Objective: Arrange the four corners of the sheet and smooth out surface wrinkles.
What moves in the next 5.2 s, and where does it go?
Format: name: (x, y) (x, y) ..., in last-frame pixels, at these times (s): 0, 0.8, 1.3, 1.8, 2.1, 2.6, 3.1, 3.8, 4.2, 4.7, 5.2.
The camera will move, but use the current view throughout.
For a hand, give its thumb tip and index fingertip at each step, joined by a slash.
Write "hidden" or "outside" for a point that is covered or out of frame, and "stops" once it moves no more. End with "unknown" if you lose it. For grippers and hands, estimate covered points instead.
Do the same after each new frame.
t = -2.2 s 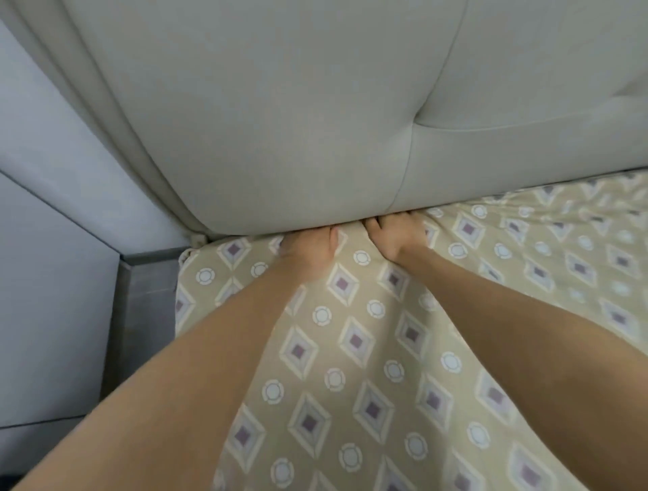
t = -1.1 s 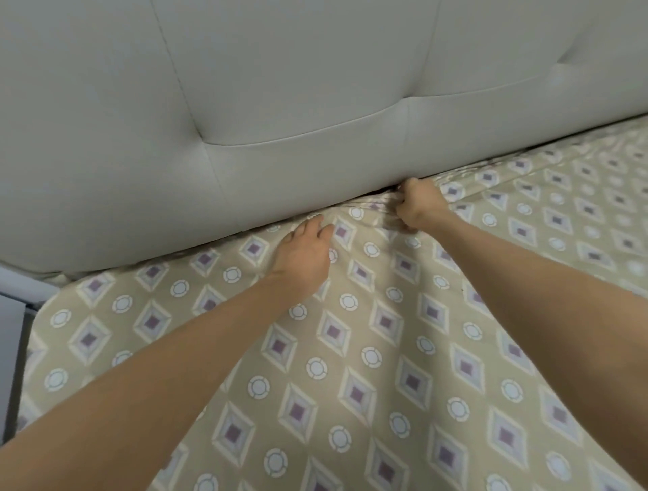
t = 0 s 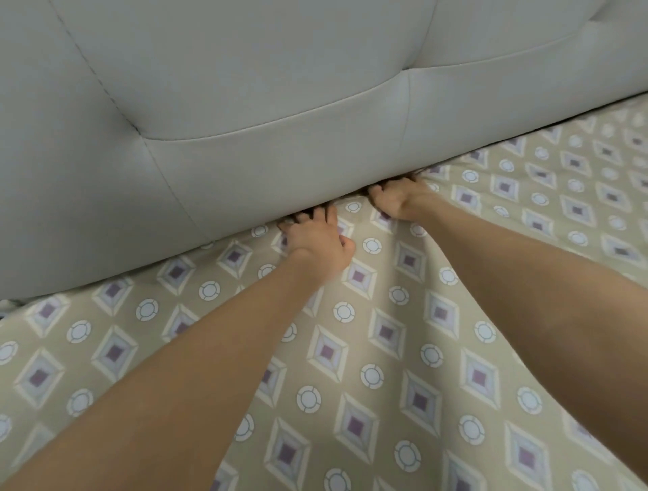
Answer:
beige diamond-patterned bed sheet: (375, 334) (395, 323) (386, 327) (292, 375) (237, 410) (191, 428) (192, 435) (211, 405) outside stops
left hand: (338, 234)/(324, 203) (355, 245)/(363, 193) (331, 232)/(312, 206) (150, 285)/(167, 258) (17, 326)/(3, 326) outside outside outside outside unknown
right hand: (375, 182)/(382, 205) (427, 174)/(435, 178) (392, 191)/(391, 189) (246, 244)/(253, 235) (143, 279)/(145, 268) (63, 310)/(53, 299) (65, 313)/(58, 294) (54, 336)/(63, 303) outside/(103, 454) unknown

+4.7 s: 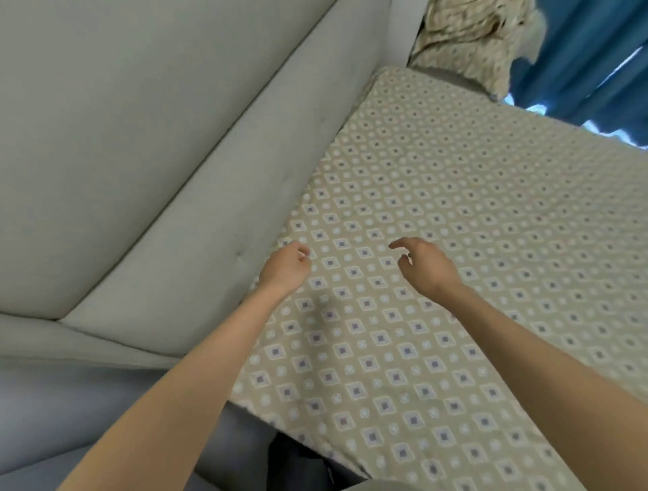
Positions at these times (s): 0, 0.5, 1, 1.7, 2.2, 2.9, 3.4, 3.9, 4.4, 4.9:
beige diamond-patterned bed sheet: (466, 243) (466, 243) (466, 243) (466, 243) (466, 243) (466, 243) (466, 243) (593, 445) (594, 447) outside
left hand: (301, 255)/(308, 249) (417, 227)/(425, 221) (538, 315)/(540, 307) outside outside outside outside outside outside outside
right hand: (405, 251)/(391, 241) (559, 287)/(538, 265) outside outside outside outside outside outside outside outside

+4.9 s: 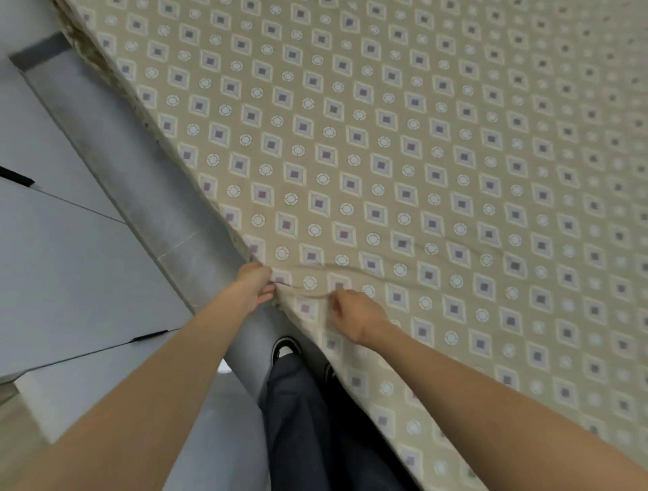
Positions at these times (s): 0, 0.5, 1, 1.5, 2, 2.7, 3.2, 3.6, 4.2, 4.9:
beige diamond-patterned bed sheet: (415, 167) (451, 247) (462, 293) (520, 324) (559, 404) (589, 476) outside outside outside (494, 86)
left hand: (272, 271)/(272, 264) (331, 355)/(327, 352) (327, 363)/(325, 360) (379, 405)/(384, 410) outside outside outside outside outside unknown
right hand: (337, 304)/(338, 304) (378, 406)/(381, 396) (375, 435)/(371, 428) outside/(459, 490) outside outside outside outside outside unknown

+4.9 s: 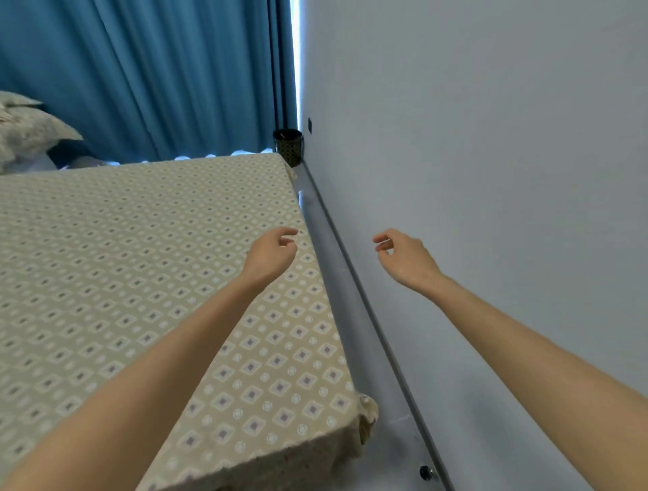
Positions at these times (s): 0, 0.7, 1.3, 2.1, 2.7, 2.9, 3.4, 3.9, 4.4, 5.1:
left hand: (290, 242)/(296, 227) (327, 138)/(325, 128) (284, 76)/(280, 69) (237, 25)/(237, 22) (213, 6)/(211, 3) (197, 2)/outside (145, 9)/(140, 9) (85, 18)/(77, 21) outside outside
right hand: (383, 250)/(374, 239) (404, 129)/(391, 120) (340, 62)/(329, 55) (273, 23)/(266, 18) (239, 1)/outside outside outside (90, 12)/(80, 12) outside outside

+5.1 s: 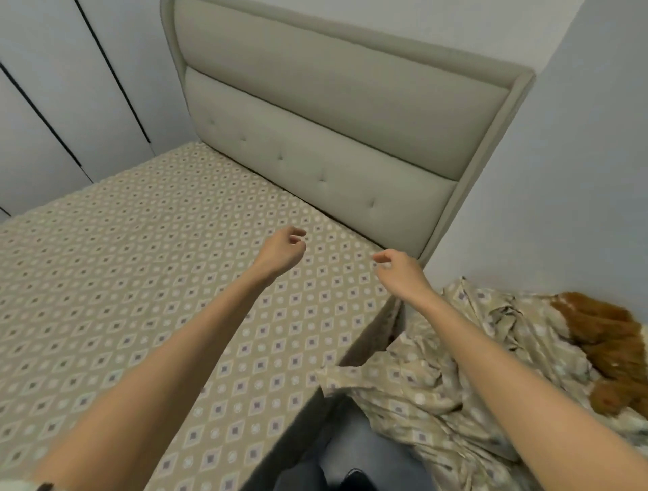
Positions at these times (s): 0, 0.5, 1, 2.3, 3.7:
beige diamond-patterned bed sheet: (162, 294) (162, 294) (162, 294) (285, 245) (315, 254)
left hand: (301, 240)/(305, 229) (302, 194)/(304, 190) (310, 207)/(310, 205) (317, 226)/(318, 229) (363, 258)/(369, 250)
right hand: (378, 263)/(371, 253) (357, 217)/(352, 212) (347, 219)/(346, 215) (347, 232)/(343, 233) (392, 258)/(394, 265)

